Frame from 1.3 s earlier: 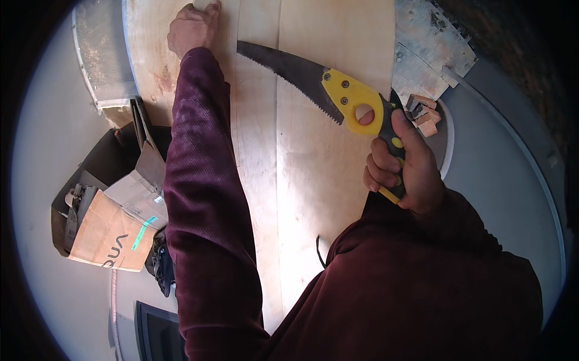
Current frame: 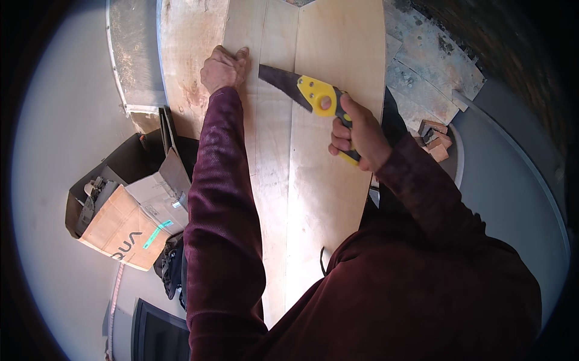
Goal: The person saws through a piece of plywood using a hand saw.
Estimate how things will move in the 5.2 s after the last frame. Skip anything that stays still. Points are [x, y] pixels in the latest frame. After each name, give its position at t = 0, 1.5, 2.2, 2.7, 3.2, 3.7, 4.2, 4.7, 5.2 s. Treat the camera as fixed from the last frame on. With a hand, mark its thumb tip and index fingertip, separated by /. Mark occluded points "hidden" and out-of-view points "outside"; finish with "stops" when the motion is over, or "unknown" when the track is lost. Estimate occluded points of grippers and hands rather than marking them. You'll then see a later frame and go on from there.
yellow-handled hand saw: [313, 95] [307, 113] [297, 99] [285, 92] [284, 102] [300, 113] [317, 129] [289, 119] [309, 118]
light plywood panel: [291, 158] [290, 168] [293, 165] [289, 163] [289, 168] stops
left hand: [244, 53]/[224, 62] [240, 51]/[223, 60] [244, 51]/[225, 59] [244, 75]/[223, 84] [243, 74]/[225, 82] [242, 72]/[224, 79] [242, 78]/[223, 84] [241, 83]/[221, 87] [242, 87]/[225, 95]
right hand: [354, 98]/[338, 117] [343, 108]/[323, 125] [328, 106]/[317, 122] [311, 90]/[303, 109] [317, 102]/[307, 117] [335, 112]/[319, 128] [351, 129]/[333, 145] [318, 118]/[303, 133] [354, 125]/[335, 143]

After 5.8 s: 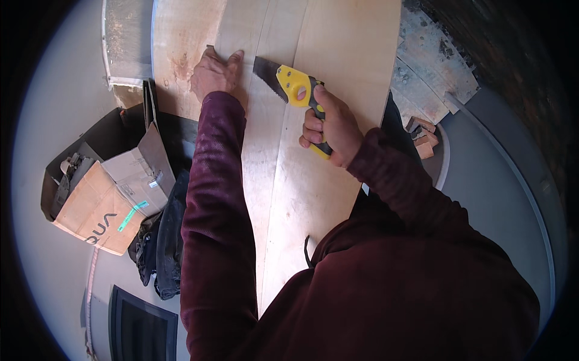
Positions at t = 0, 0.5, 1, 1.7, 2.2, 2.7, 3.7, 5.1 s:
yellow-handled hand saw: [293, 85] [313, 108] [288, 100] [302, 97] [304, 104] [330, 126] [330, 134] [302, 115]
light plywood panel: [280, 149] [280, 155] [286, 145] [289, 140] [283, 152] [282, 155] stops
left hand: [238, 52]/[217, 60] [241, 53]/[220, 61] [235, 62]/[216, 63] [240, 64]/[221, 72] [238, 64]/[219, 75] [237, 60]/[216, 68] [239, 63]/[219, 71] [235, 75]/[214, 83]
right hand: [329, 92]/[313, 108] [348, 110]/[330, 127] [318, 106]/[301, 119] [334, 101]/[319, 119] [335, 110]/[313, 122] [364, 131]/[341, 141] [369, 141]/[347, 155] [341, 122]/[324, 140]

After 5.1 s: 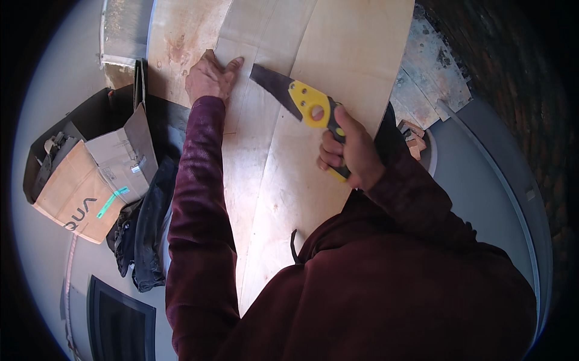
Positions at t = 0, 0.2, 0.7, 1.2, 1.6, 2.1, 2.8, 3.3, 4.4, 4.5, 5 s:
yellow-handled hand saw: [306, 101] [301, 107] [323, 120] [293, 93] [320, 120] [307, 102] [282, 101] [294, 104] [282, 99] [280, 110] [293, 110]
left hand: [237, 58]/[213, 64] [235, 60]/[212, 66] [233, 62]/[210, 68] [239, 67]/[215, 74] [235, 68]/[212, 76] [243, 68]/[219, 77] [236, 71]/[214, 82] stops
right hand: [345, 111]/[326, 128] [339, 109]/[321, 129] [369, 129]/[344, 146] [331, 100]/[310, 117] [371, 133]/[340, 150] [344, 109]/[324, 126] [307, 104]/[291, 118] [328, 114]/[308, 127] [311, 105]/[296, 122] [307, 111]/[291, 126] [332, 119]/[314, 136]

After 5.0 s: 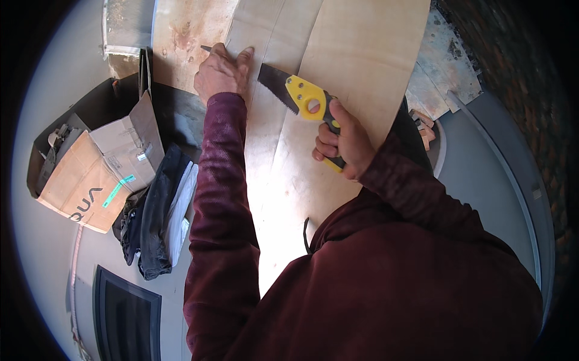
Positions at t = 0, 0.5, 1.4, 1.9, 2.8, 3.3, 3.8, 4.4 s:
yellow-handled hand saw: [304, 96] [330, 118] [287, 85] [291, 98] [281, 107] [355, 151] [281, 114] [276, 105]
light plywood panel: [286, 128] [285, 132] [283, 128] [282, 133] [275, 137] [279, 137] [277, 142] [274, 142]
left hand: [245, 54]/[223, 65] [240, 56]/[219, 67] [243, 73]/[218, 81] [243, 75]/[221, 82] [239, 81]/[214, 89] [235, 85]/[213, 97] [237, 85]/[213, 97] [235, 77]/[215, 90]
right hand: [343, 105]/[325, 122] [368, 126]/[347, 140] [316, 87]/[305, 106] [317, 103]/[305, 118] [305, 114]/[290, 127] [406, 162]/[383, 175] [310, 120]/[292, 132] [299, 111]/[286, 123]

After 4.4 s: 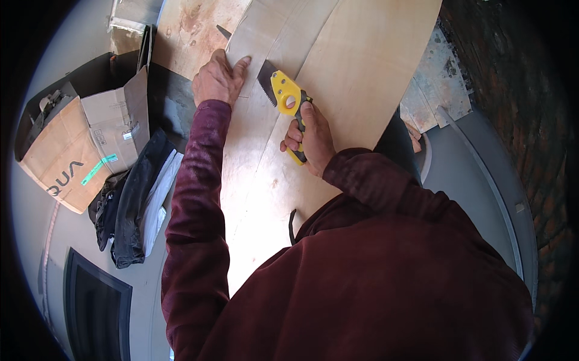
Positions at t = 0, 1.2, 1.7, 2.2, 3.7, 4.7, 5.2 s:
yellow-handled hand saw: [285, 92] [282, 96] [289, 89] [324, 120] [307, 124] [299, 114] [322, 139]
light plywood panel: [273, 131] [271, 137] [277, 136] [275, 133] [276, 137] [277, 138] [275, 143]
left hand: [249, 60]/[225, 69] [246, 64]/[222, 70] [250, 73]/[226, 77] [245, 76]/[222, 84] [243, 75]/[222, 80] [248, 69]/[227, 75] [243, 72]/[224, 79]
right hand: [307, 101]/[291, 111] [303, 107]/[290, 119] [316, 95]/[300, 106] [366, 134]/[346, 143] [341, 136]/[322, 147] [332, 121]/[314, 133] [367, 151]/[341, 159]

